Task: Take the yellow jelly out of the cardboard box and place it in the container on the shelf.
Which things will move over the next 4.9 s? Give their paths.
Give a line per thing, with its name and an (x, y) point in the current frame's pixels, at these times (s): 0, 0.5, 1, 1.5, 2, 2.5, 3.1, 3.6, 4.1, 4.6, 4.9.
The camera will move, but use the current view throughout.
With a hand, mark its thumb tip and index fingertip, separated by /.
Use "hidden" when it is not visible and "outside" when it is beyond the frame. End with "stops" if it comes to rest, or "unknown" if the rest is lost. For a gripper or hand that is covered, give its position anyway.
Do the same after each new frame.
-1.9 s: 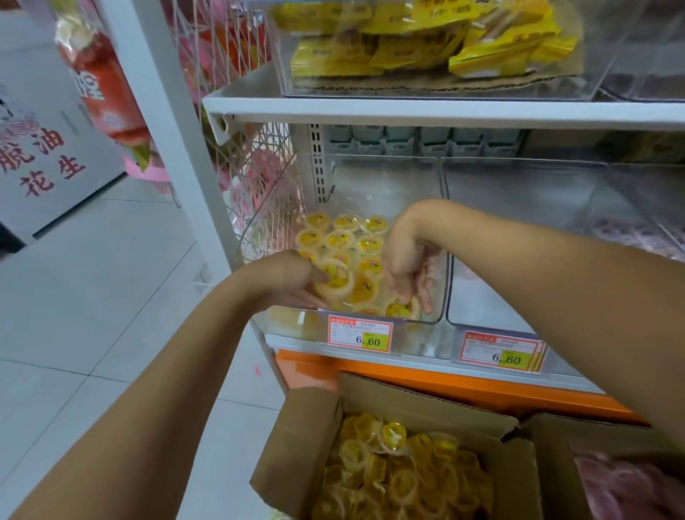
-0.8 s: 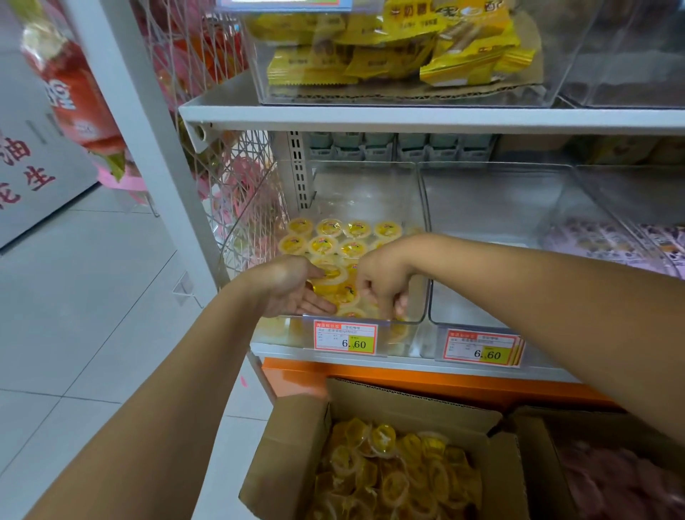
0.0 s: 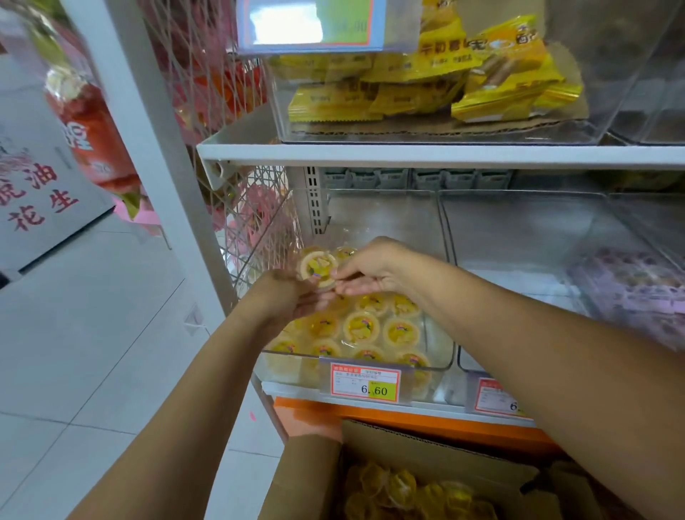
yellow jelly cup: (318, 267) (323, 228) (312, 243) stops
yellow jelly cup: hidden hidden hidden hidden hidden hidden (402, 426) (334, 264) (342, 248) stops
yellow jelly cup: hidden hidden hidden hidden hidden hidden (504, 441) (387, 248) (376, 253) (369, 245) (371, 245)
left hand: (319, 280)/(325, 286) (300, 286)/(296, 303) (309, 311)/(303, 301) (387, 402)/(362, 443) outside outside (400, 453)/(387, 460) (311, 268)/(316, 265) (326, 237)/(324, 237) (342, 236)/(329, 253) (402, 419)/(349, 436)
right hand: (331, 279)/(336, 278) (329, 235)/(331, 234) (317, 255)/(322, 253) (450, 499)/(480, 495) outside/(457, 511) (465, 509)/(456, 499) (544, 450)/(557, 458) (414, 238)/(403, 240) (380, 240)/(381, 244) (381, 237)/(381, 249) (431, 402)/(451, 410)

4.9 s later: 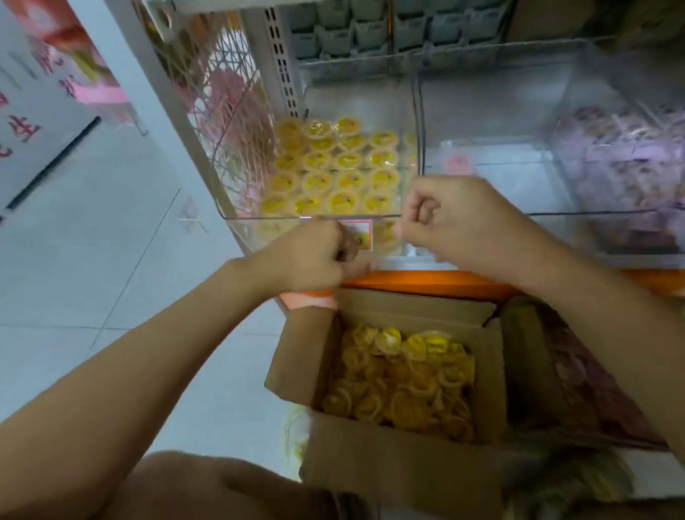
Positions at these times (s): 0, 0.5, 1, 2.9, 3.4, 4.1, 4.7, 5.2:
yellow jelly cup: hidden hidden (410, 396) (369, 114) (379, 118) (385, 116) (385, 125) (385, 125)
left hand: (373, 259)/(328, 270) (360, 390)/(358, 387) (374, 403)/(376, 404) unknown
right hand: (392, 231)/(408, 233) (384, 406)/(386, 408) (435, 406)/(425, 393) (378, 89)/(371, 100) (378, 95)/(376, 100) (389, 76)/(386, 80) (473, 132)/(503, 122) (428, 387)/(422, 381)

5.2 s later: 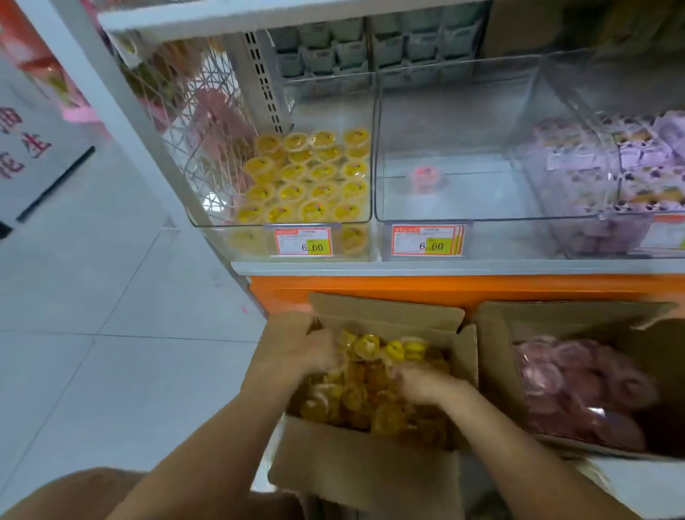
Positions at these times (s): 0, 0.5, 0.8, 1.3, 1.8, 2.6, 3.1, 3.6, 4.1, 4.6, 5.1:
yellow jelly cup: hidden (339, 370) (331, 364) (284, 187) (277, 174) (288, 162) stops
yellow jelly cup: hidden hidden (393, 351) (341, 201) (321, 173) (312, 174) (319, 155) stops
left hand: (342, 354)/(340, 356) (330, 366)/(328, 369) (314, 363)/(314, 362) (265, 198)/(267, 201) (264, 178)/(260, 185) (280, 173)/(278, 171) (282, 182)/(275, 177) (282, 155)/(264, 176) (348, 343)/(333, 347) (343, 340)/(340, 330) (337, 342)/(331, 345)
right hand: (397, 391)/(394, 386) (389, 398)/(386, 389) (404, 380)/(402, 388) (348, 201)/(359, 193) (333, 147)/(328, 148) (322, 175)/(328, 178) (348, 150)/(332, 155) (329, 157)/(317, 160) (397, 366)/(391, 363) (381, 357)/(369, 330) (380, 341)/(374, 320)

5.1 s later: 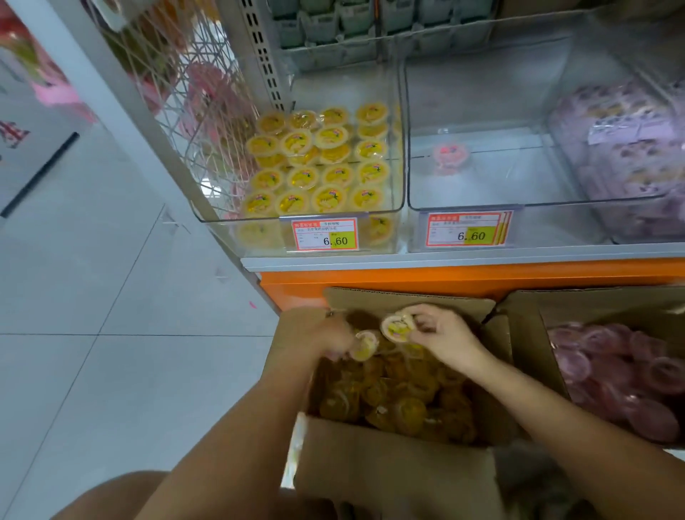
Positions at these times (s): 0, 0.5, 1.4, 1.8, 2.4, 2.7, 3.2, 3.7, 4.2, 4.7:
yellow jelly cup: (363, 345) (348, 216) (285, 172) (274, 176) (280, 178) (267, 175) (261, 166) stops
yellow jelly cup: (398, 327) (448, 238) (373, 138) stops
left hand: (357, 338)/(350, 341) (349, 221)/(352, 222) (277, 173)/(266, 161) (259, 173)/(262, 158) (248, 179)/(259, 156) (247, 186)/(244, 176) (273, 181)/(261, 166) (267, 170)/(251, 185) (374, 361)/(368, 351) (368, 371)/(365, 371)
right hand: (404, 336)/(397, 314) (461, 245)/(424, 216) (357, 131)/(348, 129) (364, 122)/(358, 127) (289, 174)/(295, 175) (277, 179)/(273, 188) (347, 158)/(358, 130) (343, 131)/(353, 125) (415, 366)/(422, 351) (421, 352)/(405, 337)

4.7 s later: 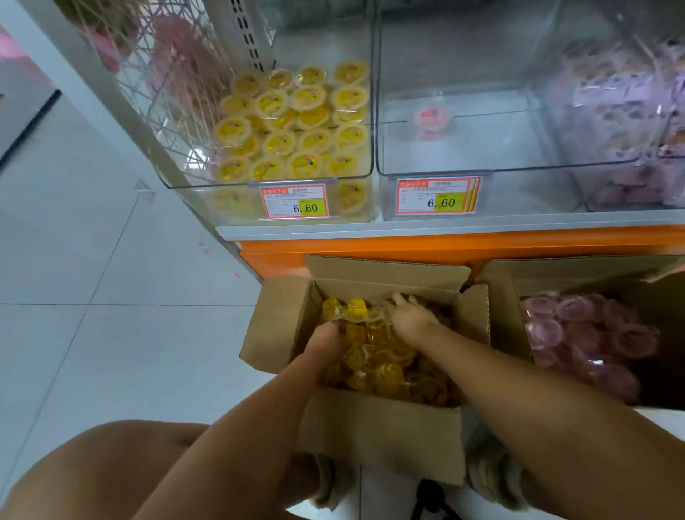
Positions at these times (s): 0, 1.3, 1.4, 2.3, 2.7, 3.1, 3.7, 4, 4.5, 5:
yellow jelly cup: hidden (371, 277) (371, 276) (258, 97) (281, 130) (269, 134) stops
yellow jelly cup: hidden (398, 269) (397, 261) (326, 38) (316, 107) (309, 123) stops
left hand: (349, 338)/(347, 338) (361, 256)/(374, 261) (363, 254)/(371, 262) (252, 118)/(255, 119) (277, 141)/(282, 141) (267, 148)/(271, 147) (248, 142)/(244, 142) (335, 214)/(306, 244) (345, 357)/(344, 343) (349, 344)/(348, 345)
right hand: (400, 320)/(387, 305) (414, 267)/(389, 243) (415, 250)/(386, 237) (306, 38)/(318, 14) (311, 97)/(329, 98) (322, 123)/(324, 118) (326, 97)/(322, 107) (348, 207)/(366, 203) (404, 329)/(404, 334) (397, 330)/(387, 313)

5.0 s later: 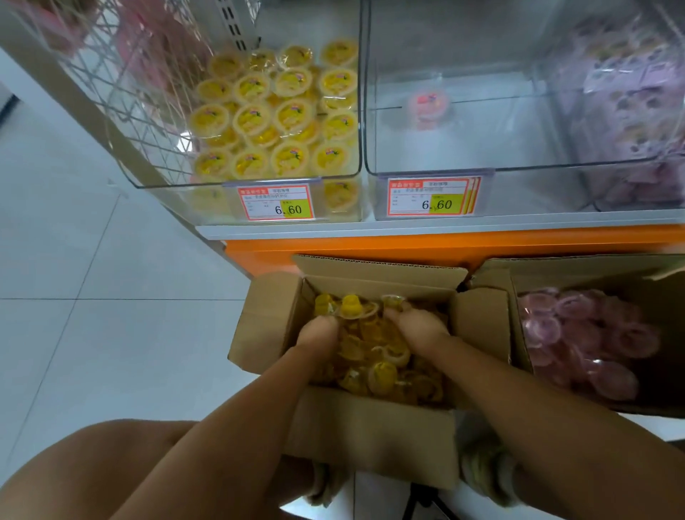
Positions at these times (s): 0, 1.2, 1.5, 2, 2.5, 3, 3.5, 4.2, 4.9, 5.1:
yellow jelly cup: hidden (257, 121) (221, 117) (244, 154) (234, 155) (204, 150) stops
yellow jelly cup: (394, 305) (362, 115) (315, 88) (335, 111) stops
yellow jelly cup: hidden hidden hidden hidden hidden hidden hidden hidden (337, 338) (337, 293)
yellow jelly cup: hidden hidden hidden hidden hidden hidden hidden hidden (385, 337) (387, 292)
left hand: (342, 343)/(341, 343) (224, 115)/(222, 107) (189, 108)/(184, 102) (221, 135)/(219, 135) (206, 127)/(213, 127) (160, 165)/(188, 166) (222, 196)/(190, 215) (326, 354)/(320, 351) (343, 328)/(334, 328) (335, 269)/(330, 276)
right hand: (391, 328)/(381, 310) (383, 116)/(373, 90) (312, 79)/(310, 67) (334, 96)/(334, 81) (225, 137)/(230, 132) (220, 163)/(216, 165) (261, 149)/(276, 148) (380, 374)/(375, 360) (377, 347)/(384, 338) (388, 301)/(392, 289)

